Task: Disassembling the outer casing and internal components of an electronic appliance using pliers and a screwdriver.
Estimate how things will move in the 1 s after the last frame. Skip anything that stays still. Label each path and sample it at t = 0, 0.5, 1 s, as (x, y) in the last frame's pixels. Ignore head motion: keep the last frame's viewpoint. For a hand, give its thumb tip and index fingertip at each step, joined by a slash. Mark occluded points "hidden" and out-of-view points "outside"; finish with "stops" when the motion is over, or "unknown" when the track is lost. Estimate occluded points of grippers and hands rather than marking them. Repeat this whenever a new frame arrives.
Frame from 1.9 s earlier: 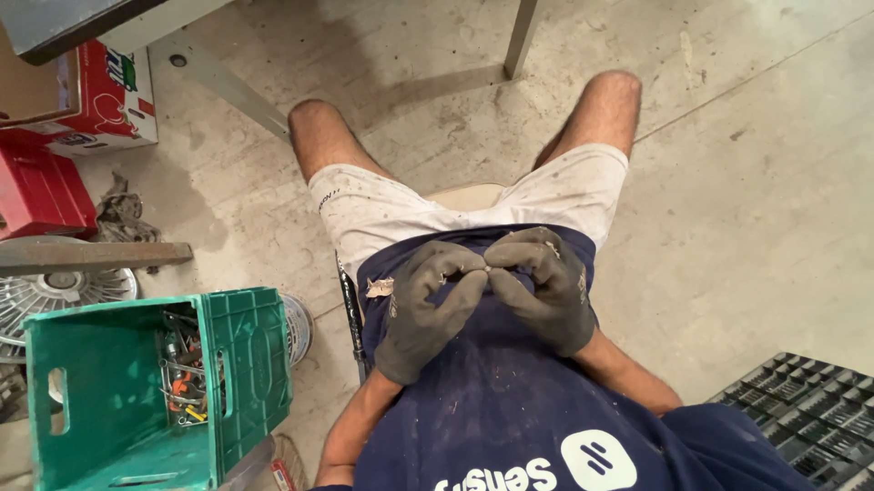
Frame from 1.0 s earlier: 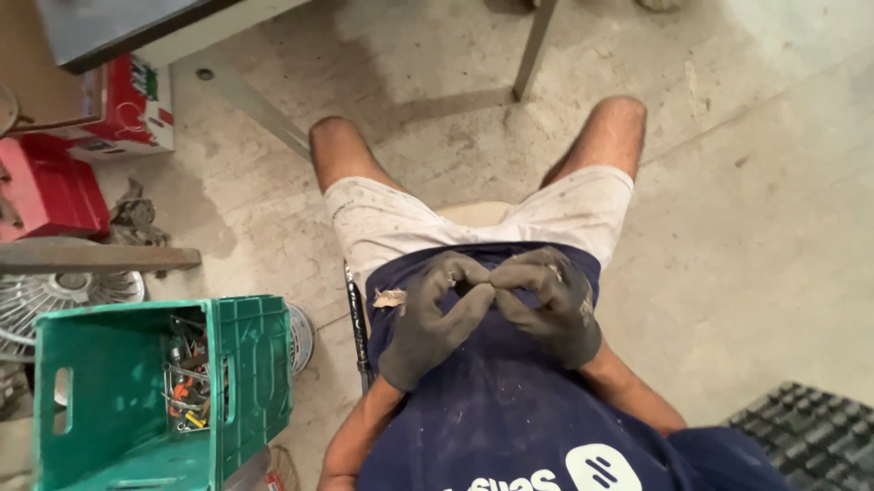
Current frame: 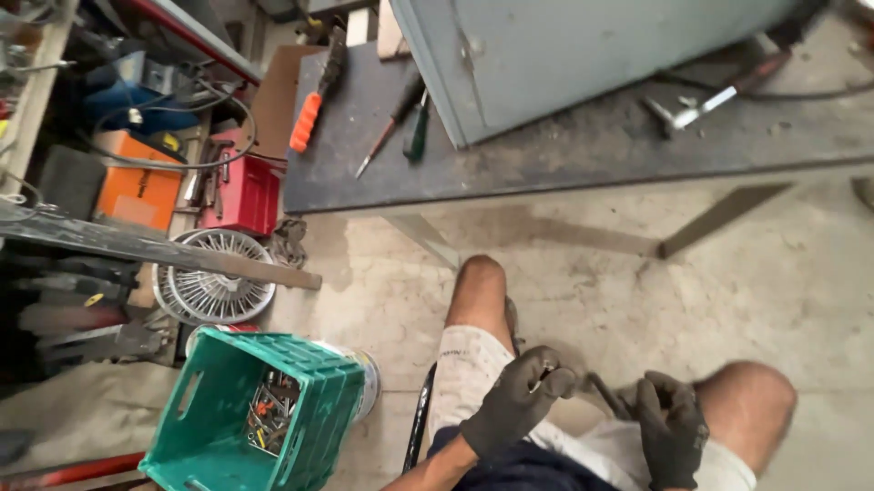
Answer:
small metal screw: (542, 378) (518, 329) (527, 363)
left hand: (567, 370)/(568, 378) (537, 332)/(541, 325) (553, 363)/(562, 357)
right hand: (646, 386)/(644, 383) (635, 354)/(633, 359) (633, 363)/(632, 373)

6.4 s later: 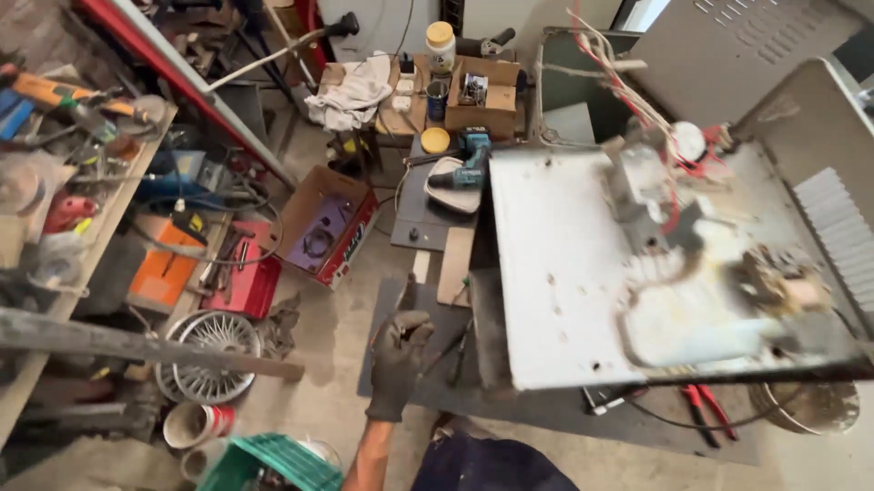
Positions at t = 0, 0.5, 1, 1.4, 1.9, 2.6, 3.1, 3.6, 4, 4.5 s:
gray metal appliance chassis with wiring: (669, 266) (669, 266) (669, 266) (669, 266) (646, 241) outside outside outside (671, 247) (704, 254)
left hand: (429, 324)/(426, 320) (456, 190)/(457, 185) (524, 165)/(521, 166) (507, 184)/(510, 178) (445, 198)/(442, 221) (465, 360)/(461, 385) (468, 364)/(479, 381) (467, 371)/(460, 370) (473, 389)/(435, 381) (653, 427)/(632, 425)

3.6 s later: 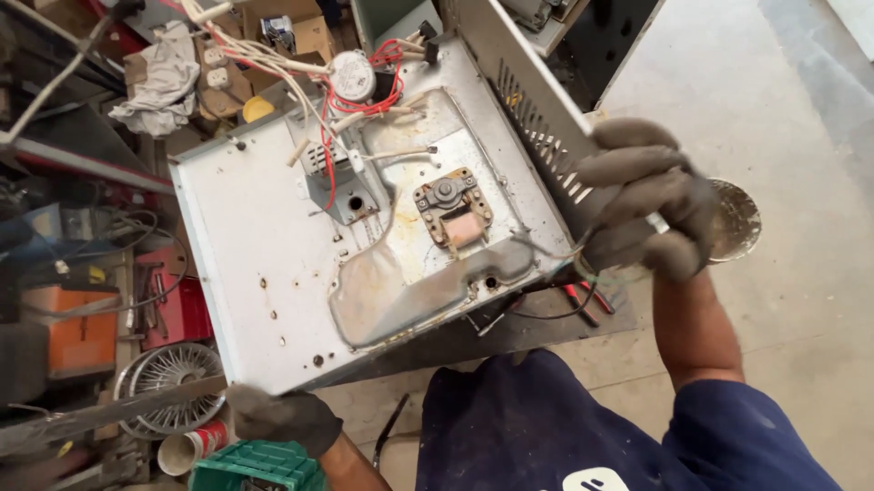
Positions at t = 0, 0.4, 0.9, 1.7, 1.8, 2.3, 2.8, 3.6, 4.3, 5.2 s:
gray metal appliance chassis with wiring: (389, 225) (382, 206) (432, 194) (432, 194) (432, 194) (432, 194) (496, 145) (456, 186) (457, 187) (385, 262)
yellow-handled screwdriver: (495, 106) (495, 106) (495, 106) (495, 106) (495, 106) (484, 104) (493, 100) (557, 41) (546, 47) (577, 6)
left hand: (237, 399)/(252, 390) (255, 410)/(223, 414) (502, 347)/(488, 350) (527, 327)/(523, 330) (549, 329)/(535, 329) (636, 259)/(603, 269) (680, 151)/(640, 173) (611, 223)/(570, 247) (616, 214)/(578, 245) (197, 146)/(196, 189)
right hand: (644, 241)/(600, 212) (687, 223)/(639, 171) (622, 277)/(615, 261) (578, 116)/(575, 121) (552, 95)/(549, 94) (498, 106)/(486, 99) (501, 100)/(491, 94) (566, 44)/(540, 36) (557, 52)/(531, 44) outside/(544, 25)

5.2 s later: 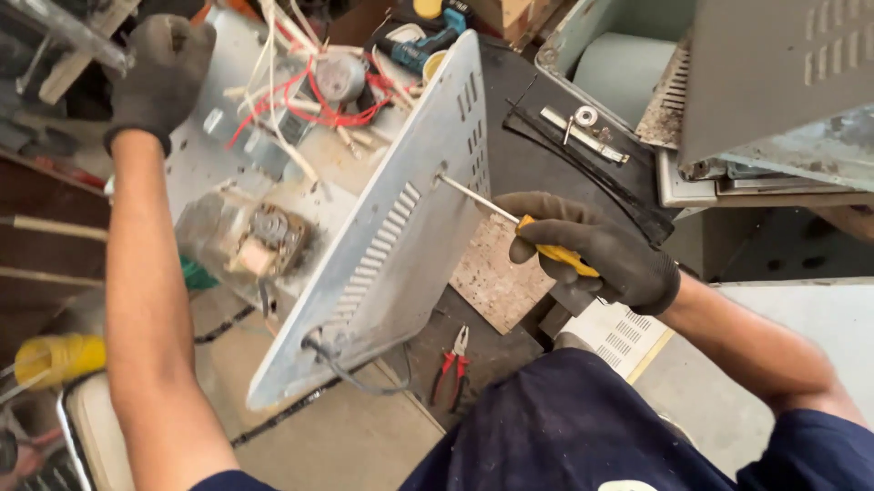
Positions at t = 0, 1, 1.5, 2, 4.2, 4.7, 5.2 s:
gray metal appliance chassis with wiring: (335, 211) (337, 209) (332, 203) (333, 202) (311, 228) stops
yellow-handled screwdriver: (523, 224) (519, 219) (515, 217) (516, 219) (514, 275) (557, 258) (538, 264)
left hand: (206, 23)/(196, 48) (217, 26)/(203, 58) (214, 25)/(207, 70) (213, 26)/(205, 75) (87, 294)/(82, 285) (365, 398)/(391, 414) (344, 442)/(357, 433)
right hand: (527, 231)/(495, 207) (523, 233)/(538, 229) (520, 229)/(528, 208) (521, 233)/(534, 221) (535, 227)/(528, 213) (580, 229)/(584, 242) (554, 251)/(562, 258)

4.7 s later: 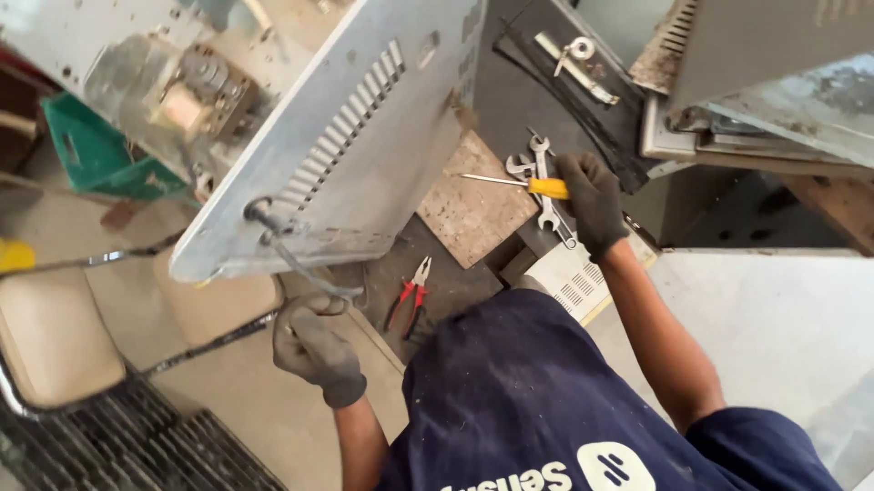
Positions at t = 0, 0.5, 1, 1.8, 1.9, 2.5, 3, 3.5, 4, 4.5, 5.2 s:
gray metal appliance chassis with wiring: (280, 116) (280, 116) (280, 116) (280, 116) (280, 116) (280, 116) (280, 116) (280, 116) (388, 116) (392, 111) (296, 139)
yellow-handled screwdriver: (530, 185) (509, 193) (489, 194) (473, 195) (473, 195) (473, 195) (473, 195) (472, 194) (489, 197) (480, 196) (457, 222)
left hand: (308, 296)/(336, 315) (287, 348)/(302, 341) (417, 285)/(401, 273) (458, 265)/(447, 265) (462, 258)/(448, 259) (439, 248)/(440, 243) (432, 232)/(434, 228) (466, 94)/(452, 141) outside/(334, 68) outside/(323, 68) (241, 83)/(217, 166)
right hand: (559, 157)/(560, 172) (528, 182)/(535, 190) (495, 207)/(503, 202) (456, 256)/(453, 266) (464, 253)/(463, 258) (501, 32)/(517, 45) outside (466, 198)/(480, 190) (482, 196)/(480, 192) (476, 200)/(473, 196) (456, 209)/(450, 222)

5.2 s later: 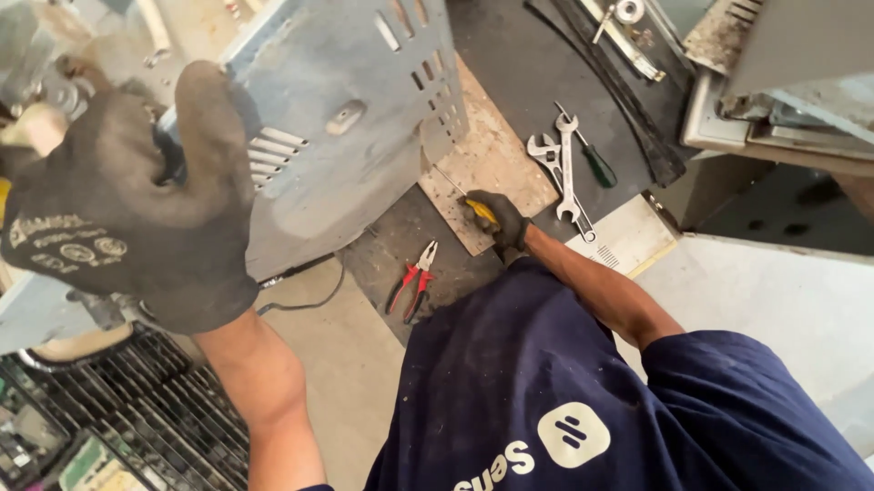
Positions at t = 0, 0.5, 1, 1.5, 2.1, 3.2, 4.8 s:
left hand: (197, 66)/(174, 172) (201, 75)/(149, 127) (205, 78)/(155, 157) (197, 69)/(165, 184) (196, 87)/(166, 184) unknown
right hand: (468, 189)/(461, 202) (465, 201)/(465, 199) (474, 192)/(461, 207) (471, 193)/(466, 208) (469, 194)/(463, 204) (469, 185)/(460, 182) (460, 193)/(466, 185)

